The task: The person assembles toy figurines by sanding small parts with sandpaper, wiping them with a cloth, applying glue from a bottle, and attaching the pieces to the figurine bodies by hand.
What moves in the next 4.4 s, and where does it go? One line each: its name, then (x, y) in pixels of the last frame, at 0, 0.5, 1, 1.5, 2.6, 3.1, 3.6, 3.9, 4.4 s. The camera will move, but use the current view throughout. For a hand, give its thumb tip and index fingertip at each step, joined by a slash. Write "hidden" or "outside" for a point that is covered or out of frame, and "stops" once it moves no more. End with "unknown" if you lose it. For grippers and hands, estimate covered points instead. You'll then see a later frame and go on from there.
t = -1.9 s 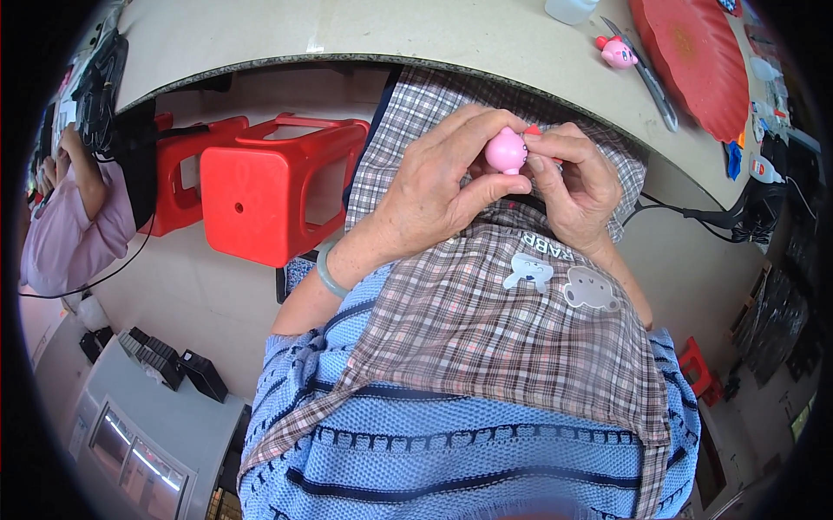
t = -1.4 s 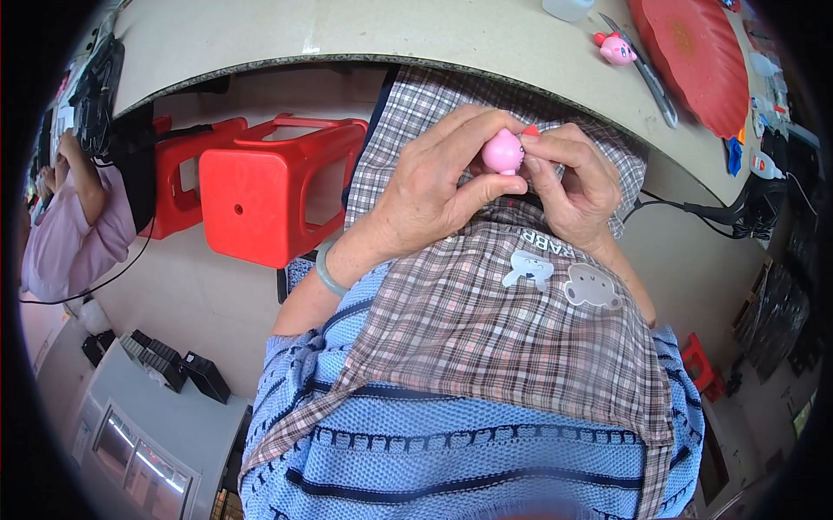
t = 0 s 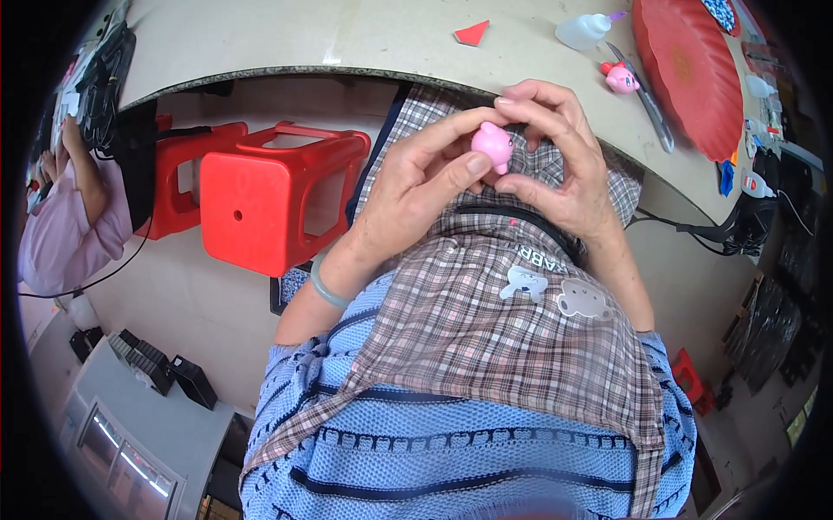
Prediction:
pink figurine with red feet: (491, 146) (510, 183) (505, 204) (503, 173) (503, 197) (476, 158) (471, 158) (473, 166) (480, 171)
left hand: (488, 169)/(498, 119) (510, 185)/(502, 112) (496, 162)/(517, 138) (499, 171)/(505, 144) (508, 215)/(521, 172) (486, 176)/(495, 138) (481, 181)/(487, 138) (481, 185)/(487, 144) (483, 184)/(496, 153)
right hand: (498, 180)/(502, 106) (500, 216)/(504, 152) (500, 234)/(501, 175) (497, 203)/(511, 156) (512, 207)/(501, 176) (524, 227)/(516, 223) (528, 216)/(530, 209) (575, 204)/(566, 192) (700, 116)/(691, 102)

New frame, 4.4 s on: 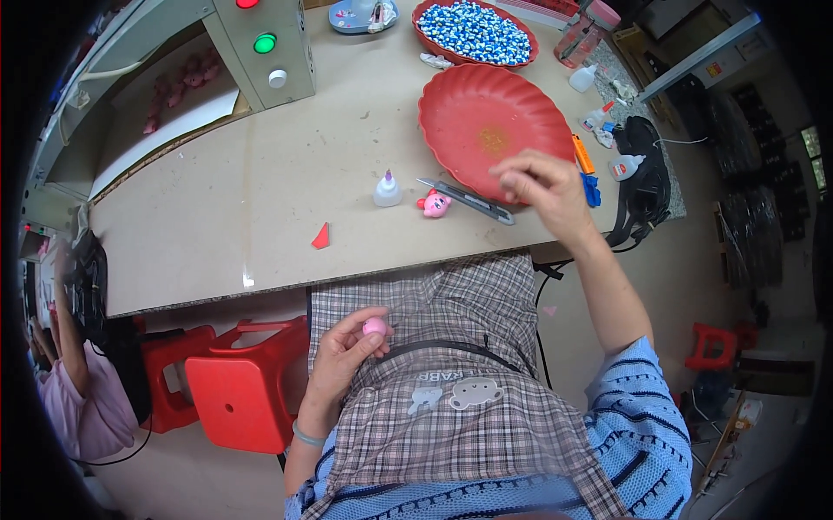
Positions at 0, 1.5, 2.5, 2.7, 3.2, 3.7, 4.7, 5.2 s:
glue bottle with purple nozzle: (387, 192) (391, 188) (417, 231) (419, 255) (426, 266) (432, 283) (432, 296) (429, 301)
left hand: (379, 336)/(382, 309) (377, 345)/(371, 294) (389, 342)/(379, 294) (390, 338)/(374, 290) (384, 337)/(369, 297) (388, 341)/(368, 303) stops
right hand: (505, 181)/(493, 177) (400, 198)/(396, 156) (413, 240)/(402, 204) (417, 262)/(399, 229) (427, 275)/(412, 244) (434, 292)/(419, 267) (436, 296)/(428, 246) (428, 301)/(425, 249)

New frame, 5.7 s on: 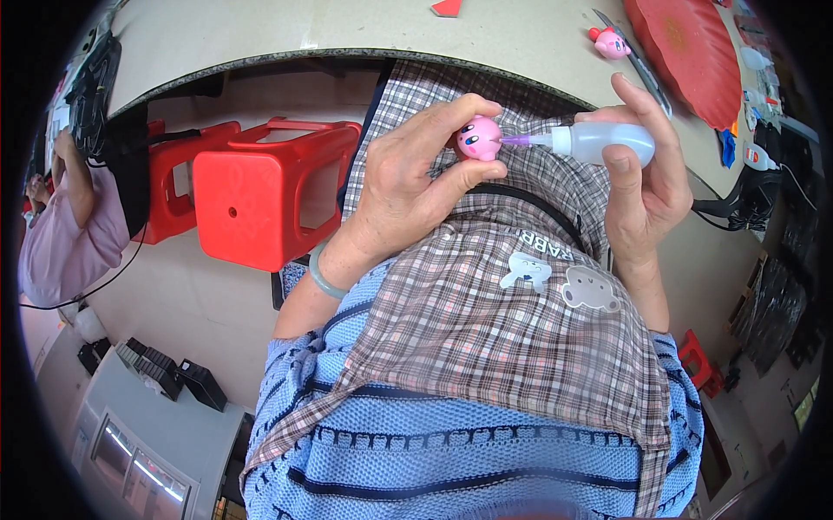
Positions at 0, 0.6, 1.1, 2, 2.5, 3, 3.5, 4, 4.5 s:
pink figurine with red feet: (479, 139) (479, 137) (481, 137) (482, 126) (467, 121) (449, 118) (483, 124) (504, 137) (550, 153)
glue bottle with purple nozzle: (600, 143) (599, 149) (597, 160) (570, 12) outside stops
blue cloth: (728, 147) (728, 147) (728, 147) (728, 147) (728, 147) (728, 147) (725, 138) (722, 139) (644, 151)
left hand: (502, 174)/(490, 108) (504, 169)/(492, 107) (505, 168)/(494, 108) (492, 151)/(495, 90) (466, 137)/(471, 96) (452, 132)/(452, 89) (482, 136)/(488, 97) (501, 149)/(509, 106) (545, 170)/(556, 129)
right hand: (616, 146)/(617, 78) (589, 154)/(621, 90) (567, 173)/(617, 104) (552, 19)/outside (595, 21)/outside (585, 86)/(584, 71) (725, 139)/(733, 129) (723, 144)/(724, 143) (673, 144)/(668, 137)

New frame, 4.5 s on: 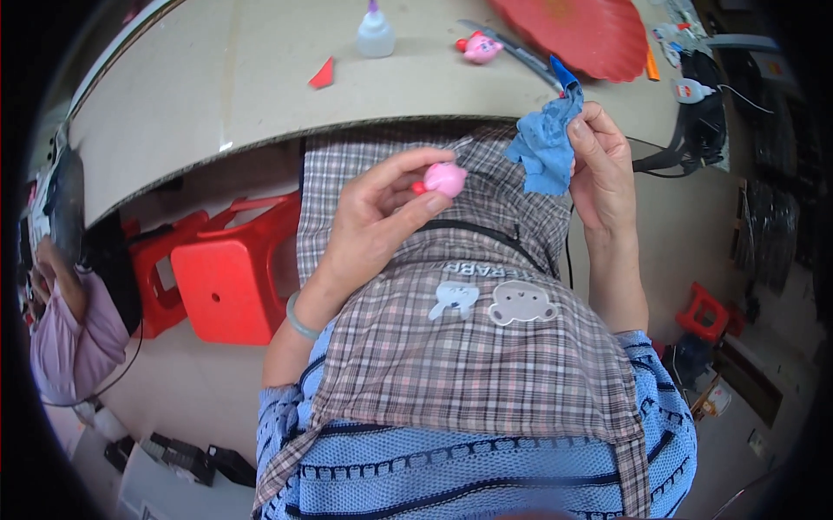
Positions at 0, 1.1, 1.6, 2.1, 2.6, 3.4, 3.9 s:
pink figurine with red feet: (444, 179) (439, 184) (444, 183) (442, 186) (441, 181) (431, 170) (425, 170)
blue cloth: (547, 138) (461, 159) (470, 140) (467, 140) (479, 134) (658, 117) (634, 104)
left hand: (442, 197)/(444, 154) (449, 206)/(446, 162) (448, 206)/(446, 162) (449, 205)/(445, 165) (443, 201)/(444, 160) (424, 183)/(430, 134) (427, 186)/(431, 140)
right hand: (571, 119)/(566, 113) (464, 180)/(457, 169) (466, 174)/(463, 148) (460, 170)/(462, 152) (466, 159)/(470, 131) (683, 124)/(696, 122) (653, 99)/(656, 85)

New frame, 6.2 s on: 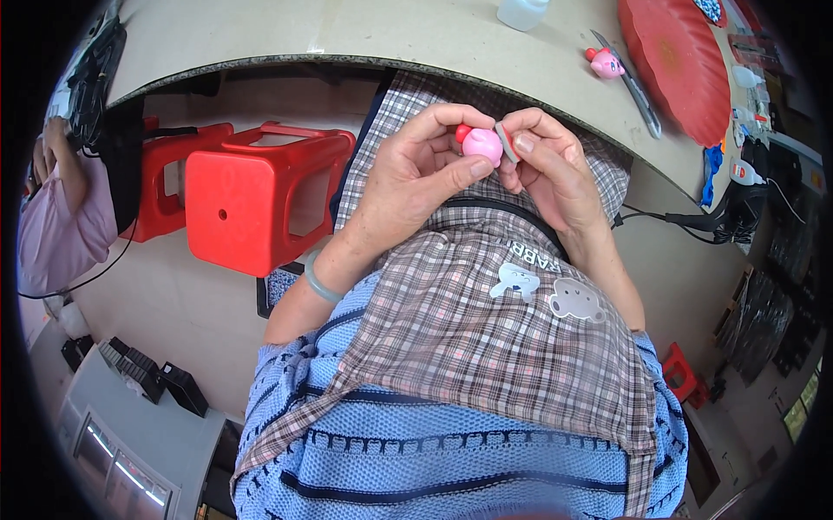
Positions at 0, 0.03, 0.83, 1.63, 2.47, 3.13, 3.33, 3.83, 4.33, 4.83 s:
red and grey sandpaper triangle: (506, 142) (508, 142) (528, 157) (506, 158) (508, 166) (517, 162) (530, 153) (504, 152) hidden hidden
left hand: (486, 161)/(487, 119) (489, 162)/(489, 121) (500, 173)/(502, 132) (500, 171)/(502, 141) (489, 164)/(489, 129) (491, 164)/(491, 124) (494, 165)/(498, 125) (501, 166)/(498, 127) (496, 161)/(493, 125) (496, 170)/(492, 137)
right hand: (518, 139)/(498, 127) (519, 139)/(499, 128) (537, 143)/(520, 150) (510, 158)/(516, 158) (512, 168)/(517, 167) (523, 163)/(530, 165) (535, 154)/(541, 156) (512, 156)/(519, 154) (505, 151)/(511, 153) (501, 144)/(507, 144)

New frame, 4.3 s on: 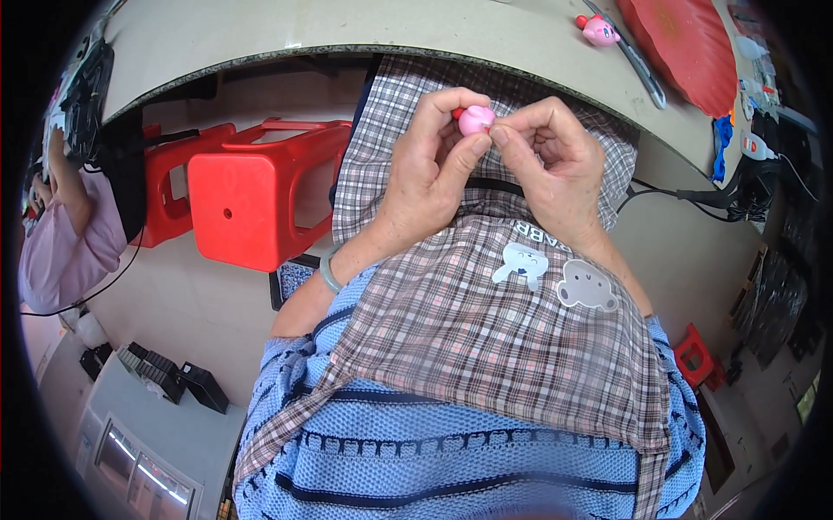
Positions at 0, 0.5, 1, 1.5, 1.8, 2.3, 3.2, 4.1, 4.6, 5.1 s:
pink figurine with red feet: (475, 121) (476, 134) (477, 133) (474, 131) (472, 132) (448, 119) (443, 98) (438, 119) (454, 121) (461, 126)
red and grey sandpaper triangle: hidden hidden hidden (499, 112) (517, 109) (477, 33) outside stops
left hand: (488, 138)/(481, 102) (488, 148)/(482, 115) (489, 150)/(484, 117) (483, 144)/(478, 106) (468, 142)/(476, 106) (427, 118)/(457, 78) (399, 89)/(446, 71) (412, 110)/(437, 101) (425, 108)/(448, 106) (433, 105)/(455, 105)
right hand: (494, 127)/(502, 129) (490, 121)/(497, 121) (488, 114)/(496, 116) (511, 109)/(514, 108) (532, 104)/(527, 99) (496, 36)/(484, 16) (482, 80)/(467, 64) (451, 144)/(455, 99) (460, 151)/(464, 100) (461, 155)/(470, 104)

